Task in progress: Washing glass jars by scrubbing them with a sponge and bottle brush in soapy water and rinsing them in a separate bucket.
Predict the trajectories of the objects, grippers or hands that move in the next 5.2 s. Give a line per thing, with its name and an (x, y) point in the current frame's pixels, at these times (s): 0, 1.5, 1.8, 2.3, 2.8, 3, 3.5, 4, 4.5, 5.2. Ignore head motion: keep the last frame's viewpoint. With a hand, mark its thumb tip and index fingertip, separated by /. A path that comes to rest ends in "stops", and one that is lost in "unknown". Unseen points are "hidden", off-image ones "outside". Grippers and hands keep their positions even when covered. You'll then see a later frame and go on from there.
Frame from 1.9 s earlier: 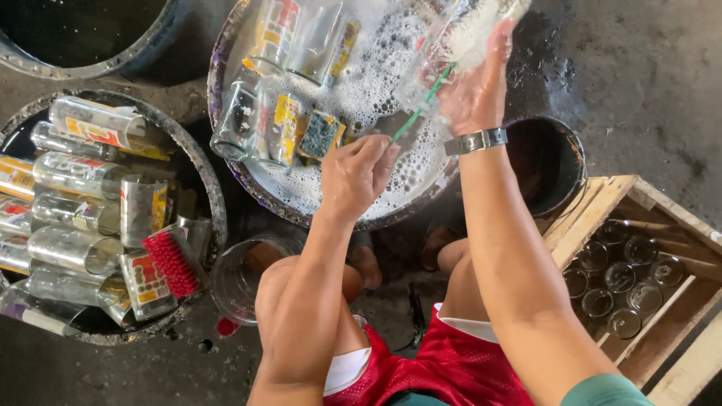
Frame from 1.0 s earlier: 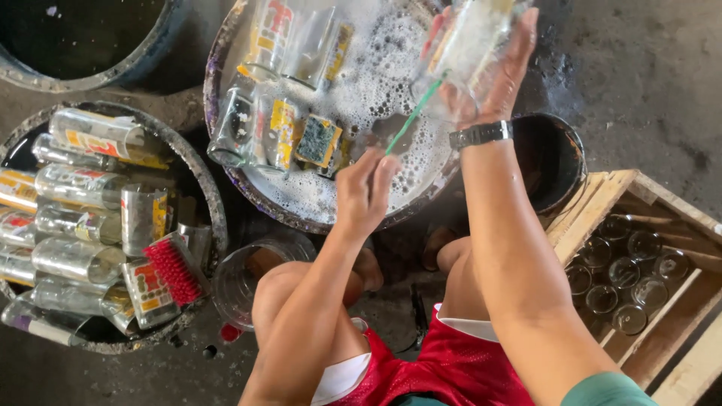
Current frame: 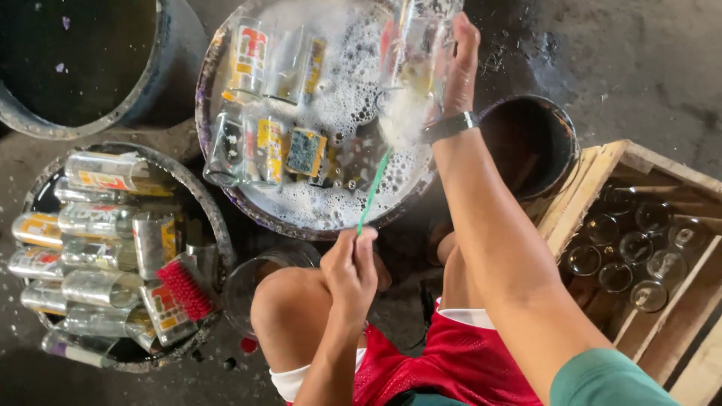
clear glass jar: (420, 56) (411, 58) (404, 65) (411, 61) (420, 60) (406, 64) (413, 62) (415, 59) stops
green-handled bottle brush: (379, 175) (398, 138) (390, 155) (384, 179) (379, 185) (395, 113) (397, 138) (393, 152) (389, 152) (393, 131)
left hand: (365, 236)/(375, 235) (383, 213)/(381, 218) (380, 227)/(385, 228) (376, 242)/(385, 241) (373, 246)/(385, 245) (386, 194)/(398, 194) (387, 209)/(399, 209) (385, 220)/(397, 218) (376, 219)/(396, 218) (377, 182)/(396, 189)
right hand: (459, 25)/(445, 15) (439, 28)/(390, 28) (433, 31)/(397, 21) (458, 26)/(395, 19) (458, 18)/(412, 12) (454, 26)/(380, 22) (464, 25)/(408, 3) (462, 22)/(396, 17) (477, 22)/(405, 21) (472, 25)/(435, 16)

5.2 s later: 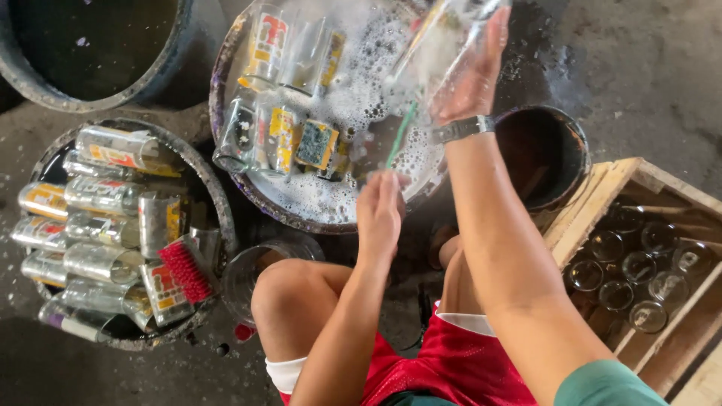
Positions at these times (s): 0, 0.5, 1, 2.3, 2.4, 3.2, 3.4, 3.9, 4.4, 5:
clear glass jar: (443, 51) (438, 61) (399, 68) (380, 145) (385, 140) (387, 114) (379, 114) (390, 117) (414, 142) (417, 132)
green-handled bottle brush: (406, 126) (291, 136) (297, 134) (266, 116) stops
left hand: (387, 175)/(405, 184) (277, 168)/(284, 182) (298, 136)/(303, 141) (399, 160)/(364, 139) (404, 156)/(372, 131) (376, 110)/(371, 105) (361, 108)/(357, 103) (351, 101)/(370, 103) (366, 141)/(368, 144) (370, 147)/(366, 156)
right hand: (501, 20)/(462, 10) (439, 37)/(489, 4) (377, 81)/(418, 25) (390, 150)/(390, 156) (394, 148)/(395, 155) (414, 94)/(410, 96) (379, 114)/(406, 95) (401, 102)/(414, 101) (403, 132)/(418, 127) (403, 128)/(417, 133)

